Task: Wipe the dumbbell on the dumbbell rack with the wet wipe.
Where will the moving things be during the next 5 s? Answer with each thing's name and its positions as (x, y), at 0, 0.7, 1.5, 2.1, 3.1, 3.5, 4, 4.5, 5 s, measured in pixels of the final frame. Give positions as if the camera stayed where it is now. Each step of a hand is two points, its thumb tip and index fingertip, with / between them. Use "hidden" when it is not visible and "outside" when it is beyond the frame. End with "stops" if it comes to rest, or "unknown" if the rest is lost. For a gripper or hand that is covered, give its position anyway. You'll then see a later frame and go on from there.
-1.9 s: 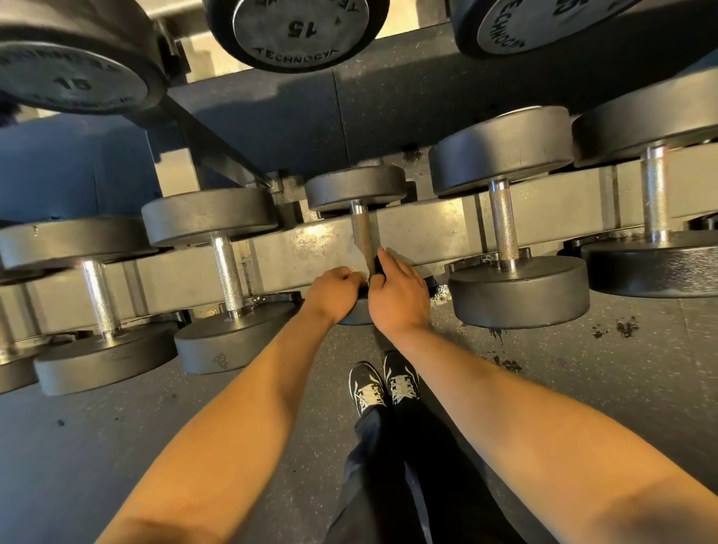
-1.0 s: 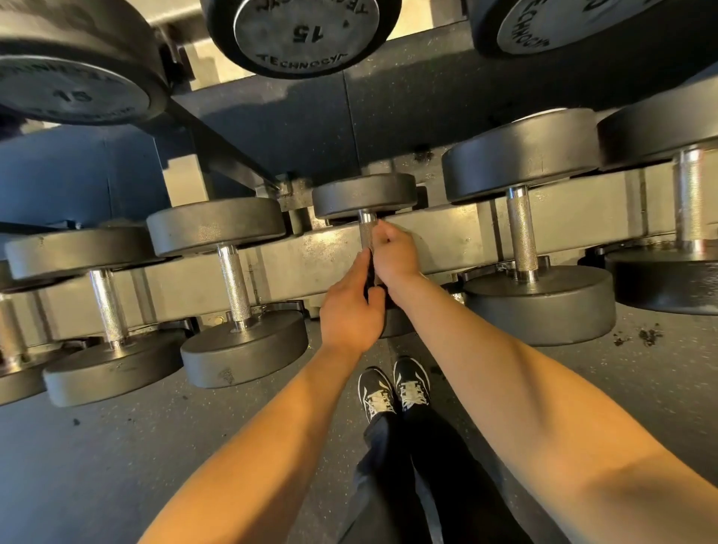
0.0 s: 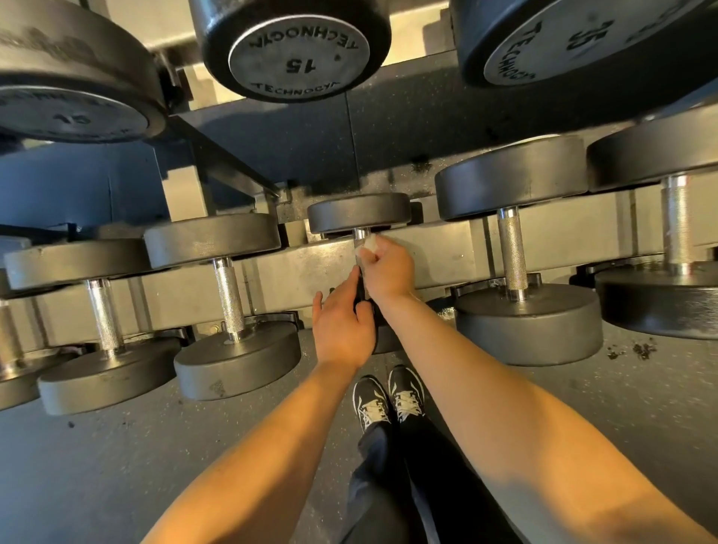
white wet wipe: (368, 247) (370, 268) (375, 288) (353, 240) (353, 242) (352, 242) (366, 271) (362, 251) (379, 282)
left hand: (358, 303)/(354, 266) (345, 301)/(349, 271) (349, 300)/(348, 279) (356, 241)/(355, 250) (362, 301)/(354, 315) (346, 246)/(357, 255) (358, 285)/(370, 284) (346, 294)/(353, 263) (341, 294)/(352, 264)
right hand: (364, 249)/(359, 254) (364, 274)/(367, 279) (382, 301)/(390, 295) (389, 292)/(386, 264) (397, 295)/(391, 274) (394, 294)/(388, 270) (370, 273)/(372, 260) (375, 244)/(366, 234) (380, 296)/(381, 303)

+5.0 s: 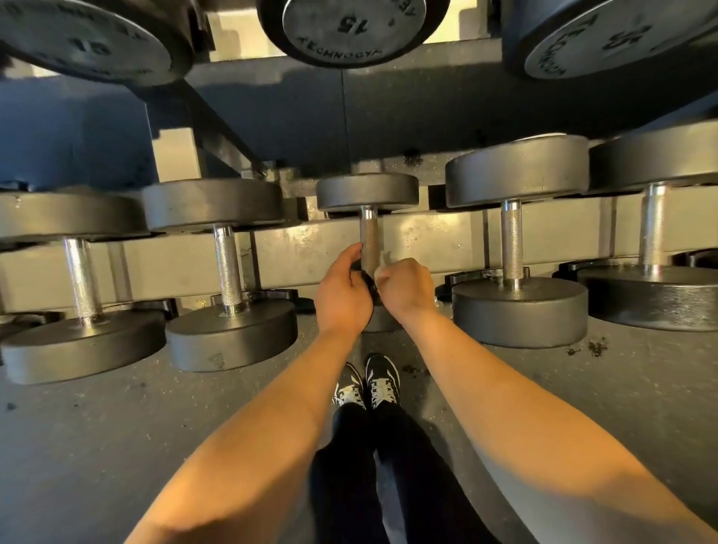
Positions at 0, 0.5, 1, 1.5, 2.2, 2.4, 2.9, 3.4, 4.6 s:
white wet wipe: (384, 264) (358, 272) (354, 267) (249, 189) outside outside outside outside outside
left hand: (349, 272)/(361, 243) (349, 278)/(349, 253) (366, 280)/(347, 260) (174, 154)/(204, 169) outside unknown
right hand: (384, 277)/(384, 285) (366, 275)/(356, 280) (381, 271)/(353, 264) (348, 83)/(279, 63) outside outside unknown

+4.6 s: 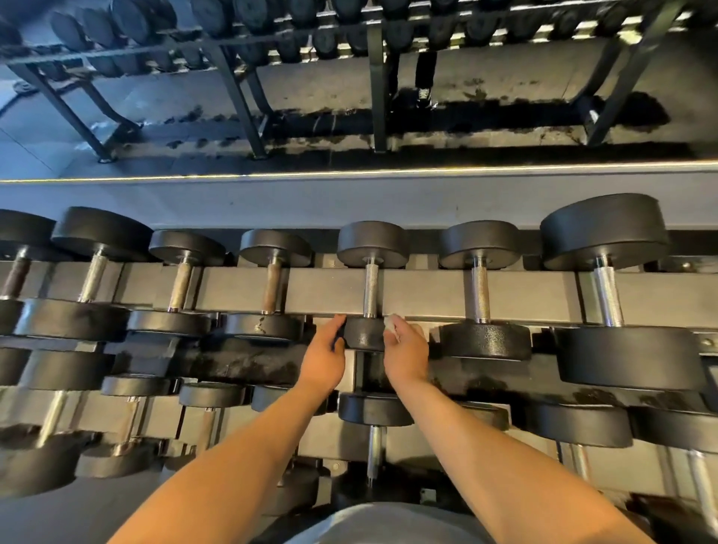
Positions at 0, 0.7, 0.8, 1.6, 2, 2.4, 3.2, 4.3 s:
white wet wipe: (392, 325) (384, 344) (372, 339) (332, 315) (376, 271) (373, 283) (376, 265) (370, 282)
left hand: (339, 341)/(343, 316) (378, 341)/(382, 314) (365, 337)/(366, 311) (319, 301)/(332, 307) (363, 258)/(370, 270) (361, 276)/(364, 298) (362, 265)/(371, 279) (365, 284)/(369, 302)
right hand: (390, 332)/(389, 319) (402, 315)/(394, 310) (400, 315)/(395, 310) (382, 292)/(380, 291) (387, 287)/(383, 285) (384, 294)/(380, 286) stops

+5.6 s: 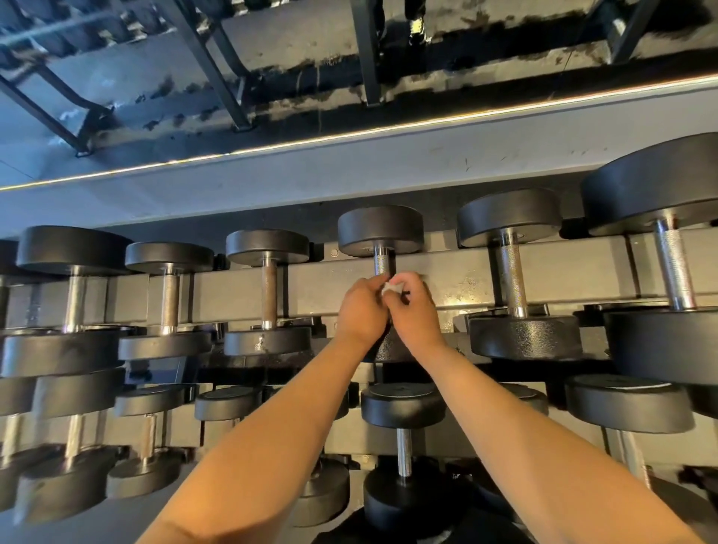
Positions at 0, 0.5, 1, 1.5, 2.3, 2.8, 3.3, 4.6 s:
white wet wipe: (393, 288) (390, 255) (392, 253) (393, 274) (391, 292) (390, 304) (403, 295) (380, 253)
left hand: (387, 295)/(393, 280) (374, 299)/(382, 268) (369, 297)/(378, 269) (369, 296)/(375, 268) (365, 294)/(368, 269) (349, 304)/(355, 288) (344, 311)/(350, 293) (383, 255)/(377, 263)
right hand: (387, 294)/(389, 284) (392, 257)/(393, 248) (383, 256)/(389, 250) (400, 266)/(392, 256) (396, 315)/(387, 313) (376, 317)/(391, 308) (398, 296)/(400, 295) (397, 285)/(392, 282)

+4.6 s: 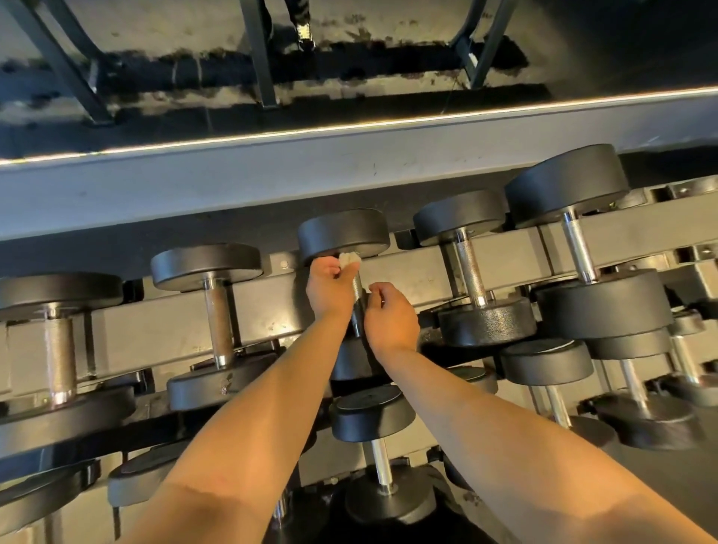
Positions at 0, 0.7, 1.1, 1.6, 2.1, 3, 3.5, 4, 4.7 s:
white wet wipe: (349, 260) (357, 267) (357, 262) (334, 278) (342, 285) (356, 299) (367, 271) (370, 291) (373, 304)
left hand: (353, 262)/(346, 271) (348, 280)/(357, 268) (345, 278)/(354, 262) (338, 278)/(338, 267) (343, 312)/(360, 312) (358, 298)/(364, 286) (360, 269)/(363, 250) (367, 293)/(368, 294) (375, 314)/(381, 308)
right hand: (377, 291)/(369, 289) (373, 304)/(363, 292) (373, 304)/(367, 289) (371, 305)/(366, 288) (371, 304)/(367, 286) (383, 301)/(378, 282) (387, 299)/(382, 283) (390, 302)/(385, 282) (388, 305)/(379, 282)

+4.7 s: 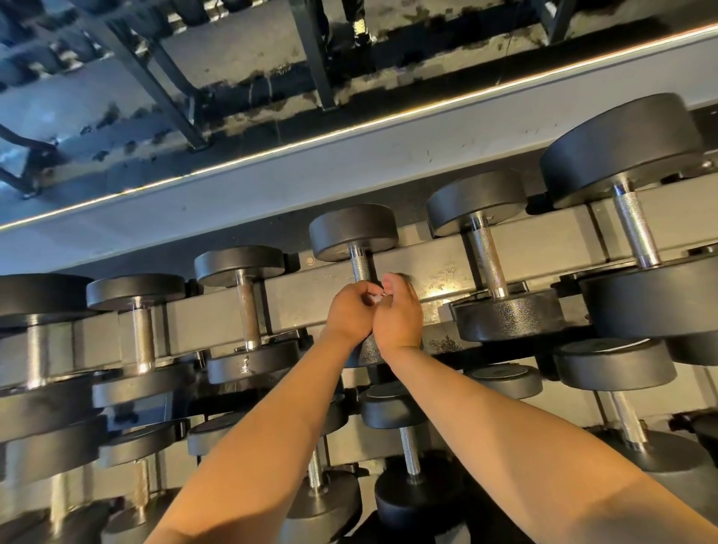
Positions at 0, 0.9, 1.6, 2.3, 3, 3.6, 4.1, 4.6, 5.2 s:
white wet wipe: (376, 296) (369, 300) (396, 342) (404, 465) (390, 514) (422, 502) (438, 507) (387, 503) hidden
left hand: (378, 306)/(383, 299) (364, 305)/(366, 312) (393, 347)/(400, 340) (383, 467)/(391, 451) (374, 509)/(378, 489) (405, 508)/(410, 493) (440, 527)/(437, 509) (390, 515)/(378, 493) (452, 533)/(455, 496)
right hand: (389, 297)/(383, 274) (387, 310)/(379, 277) (399, 341)/(389, 312) (416, 479)/(409, 448) (409, 527)/(409, 480) (434, 501)/(428, 481) (444, 492)/(435, 480) (443, 496)/(429, 487) (470, 498)/(449, 491)

